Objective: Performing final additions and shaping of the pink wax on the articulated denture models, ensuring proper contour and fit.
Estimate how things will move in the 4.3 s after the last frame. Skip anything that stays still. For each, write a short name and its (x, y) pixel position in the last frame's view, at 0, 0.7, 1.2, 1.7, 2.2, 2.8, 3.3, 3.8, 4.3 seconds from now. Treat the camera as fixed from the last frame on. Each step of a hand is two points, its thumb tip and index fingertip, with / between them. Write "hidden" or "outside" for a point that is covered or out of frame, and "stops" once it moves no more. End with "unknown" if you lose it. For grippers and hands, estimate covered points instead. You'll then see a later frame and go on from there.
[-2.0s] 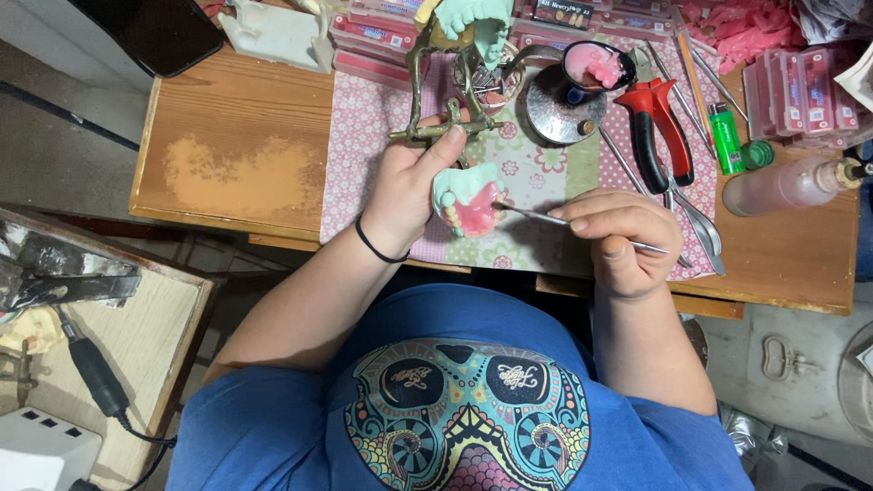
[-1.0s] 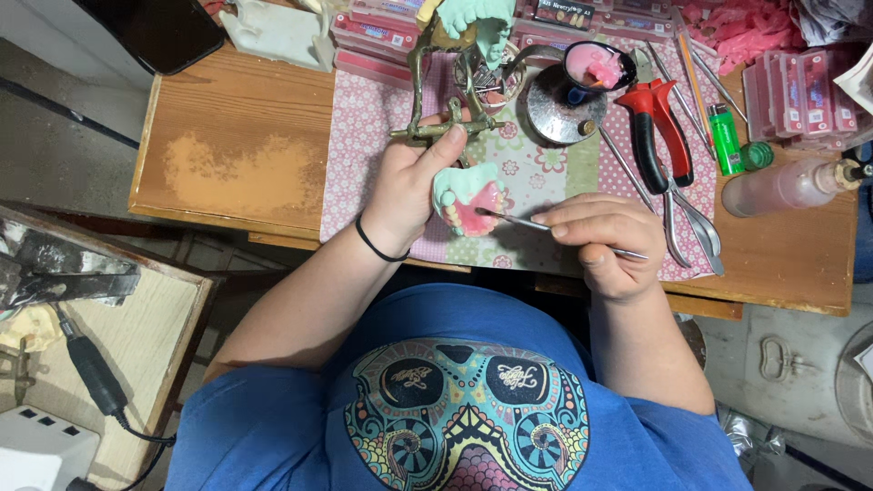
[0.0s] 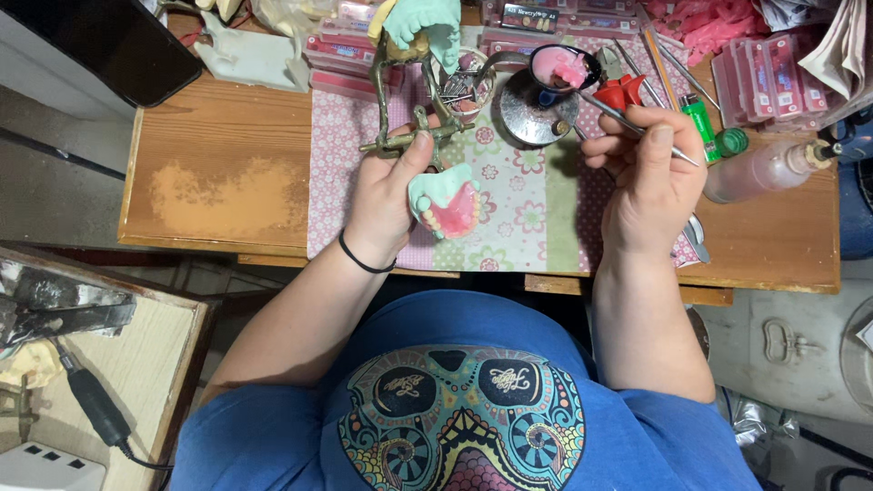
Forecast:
metal wax spatula with dark tip: (634, 128) (543, 232) (531, 223) (548, 231) (555, 228) (558, 228) (665, 131) (632, 149) (594, 173)
right hand: (666, 132)/(637, 124) (572, 258)/(542, 244) (556, 252)/(527, 232) (579, 257)/(545, 243) (587, 253)/(558, 241) (588, 251)/(559, 242) (690, 138)/(671, 131) (608, 204)/(632, 155) (602, 187)/(597, 176)

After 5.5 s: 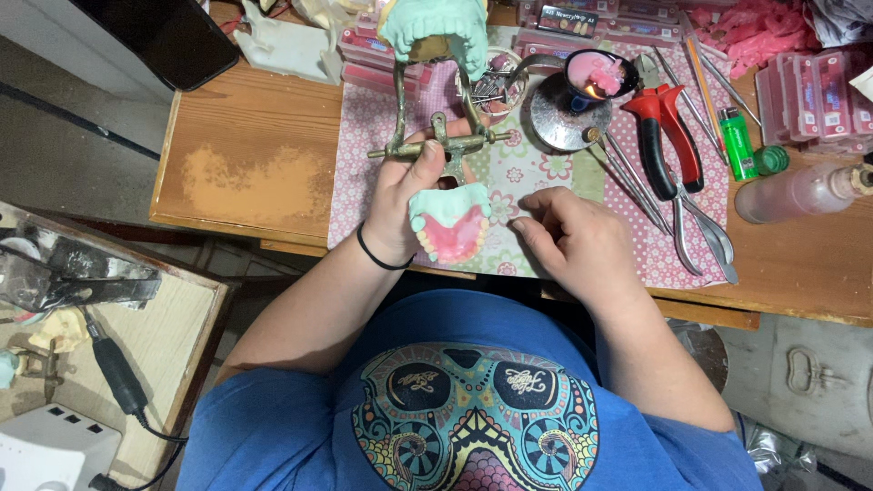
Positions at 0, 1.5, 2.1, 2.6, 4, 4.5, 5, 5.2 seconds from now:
metal articulator with denture models: (447, 146) (439, 153) (446, 183) (446, 192) (440, 178) stops
left hand: (444, 138)/(471, 122) (424, 175)/(436, 117) (444, 226)/(430, 163) (403, 233)/(336, 139) (396, 193)/(346, 115) stops
right hand: (520, 229)/(530, 212) (456, 263)/(509, 167) (481, 250)/(514, 174) (491, 240)/(509, 182) (481, 221)/(506, 166) stops

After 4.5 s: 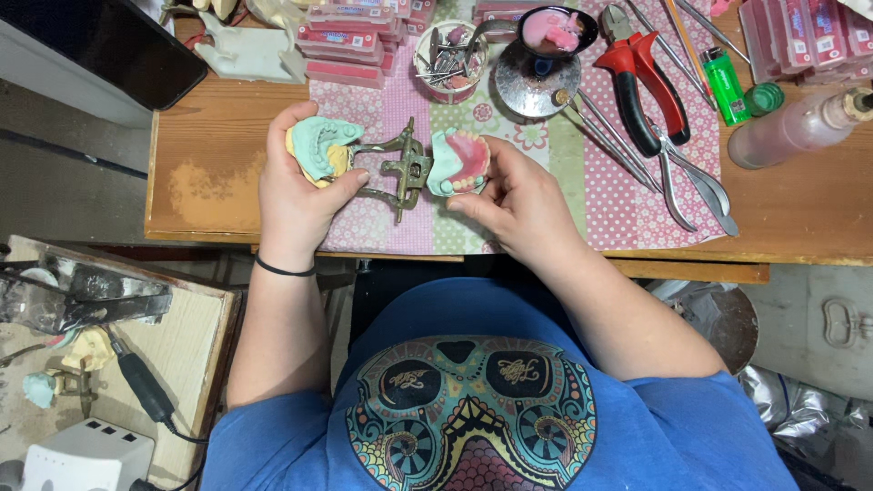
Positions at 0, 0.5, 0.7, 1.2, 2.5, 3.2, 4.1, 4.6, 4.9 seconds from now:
double-ended metal wax carver: (618, 139) (618, 139) (618, 139) (618, 139) (618, 139) (618, 139) (618, 139) (640, 153) (691, 132)
left hand: (365, 184)/(301, 114) (363, 184)/(303, 118) (363, 183)/(304, 117) (363, 180)/(311, 123) (364, 189)/(295, 118) (344, 204)/(265, 151) (409, 213)/(396, 198) stops
right hand: (451, 207)/(471, 147) (451, 205)/(471, 147) (451, 206)/(470, 144) (523, 152)/(608, 48) (538, 199)/(552, 194) (666, 168)/(673, 162) (670, 193)/(669, 173) (671, 202)/(671, 179) (687, 194)/(688, 137)

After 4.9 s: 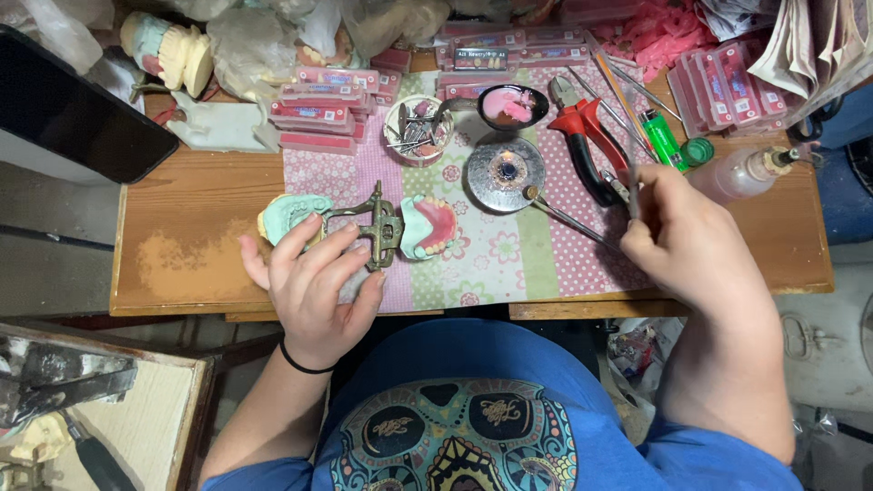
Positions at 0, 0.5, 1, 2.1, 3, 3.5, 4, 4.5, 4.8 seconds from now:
metal articulator with denture models: (381, 226) (368, 222) (368, 216) stops
double-ended metal wax carver: (633, 184) (588, 242) (573, 242) (582, 241) (563, 256) (554, 257) (571, 256) (581, 245) (547, 253)
left hand: (377, 276)/(367, 264) (406, 277)/(390, 253) (421, 263)/(404, 233) (413, 252)/(402, 226) (418, 254)/(407, 232) stops
right hand: (637, 236)/(632, 185) (529, 249)/(536, 241) (519, 245)/(525, 237) (530, 243)/(535, 237) (523, 238)/(526, 227) (515, 242)/(516, 232) (534, 236)/(523, 233) (535, 236)/(527, 226) (546, 237)/(550, 226)

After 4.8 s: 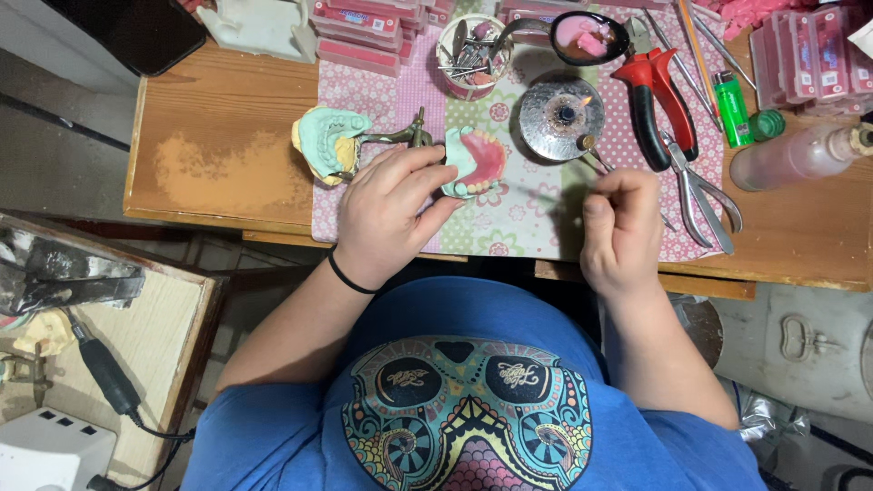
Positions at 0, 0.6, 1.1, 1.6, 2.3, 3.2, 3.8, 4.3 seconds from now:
double-ended metal wax carver: (607, 214) (589, 191) (585, 194) (586, 192) (585, 190) (588, 198) stops
right hand: (601, 200)/(605, 189) (590, 199)/(594, 191) (589, 201)/(585, 192) (592, 197)/(581, 190) (595, 197)/(582, 188) (590, 202)/(583, 194) (584, 207)/(585, 195) (590, 210)/(590, 196)

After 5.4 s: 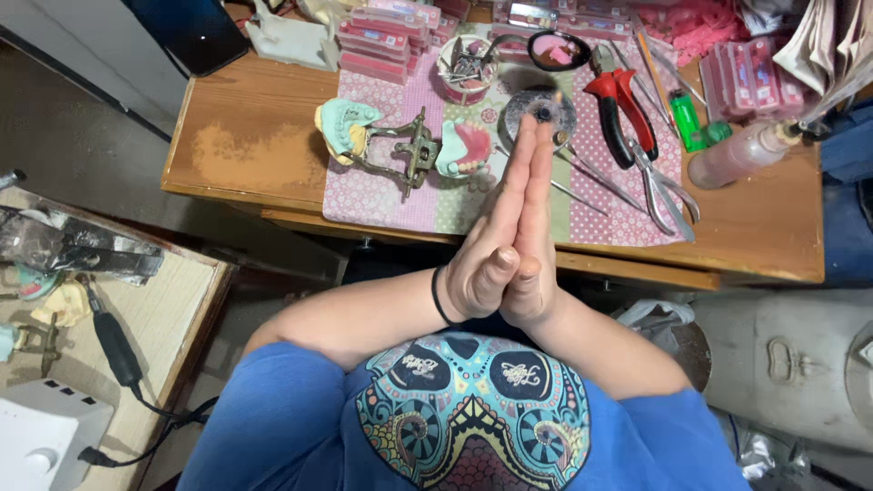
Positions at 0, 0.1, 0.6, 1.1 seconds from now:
left hand: (495, 252)/(497, 135) (506, 247)/(519, 145) (310, 170)/(377, 93) (306, 161)/(366, 90)
right hand: (528, 269)/(543, 155) (531, 260)/(537, 150) (730, 212)/(649, 134) (739, 210)/(664, 136)

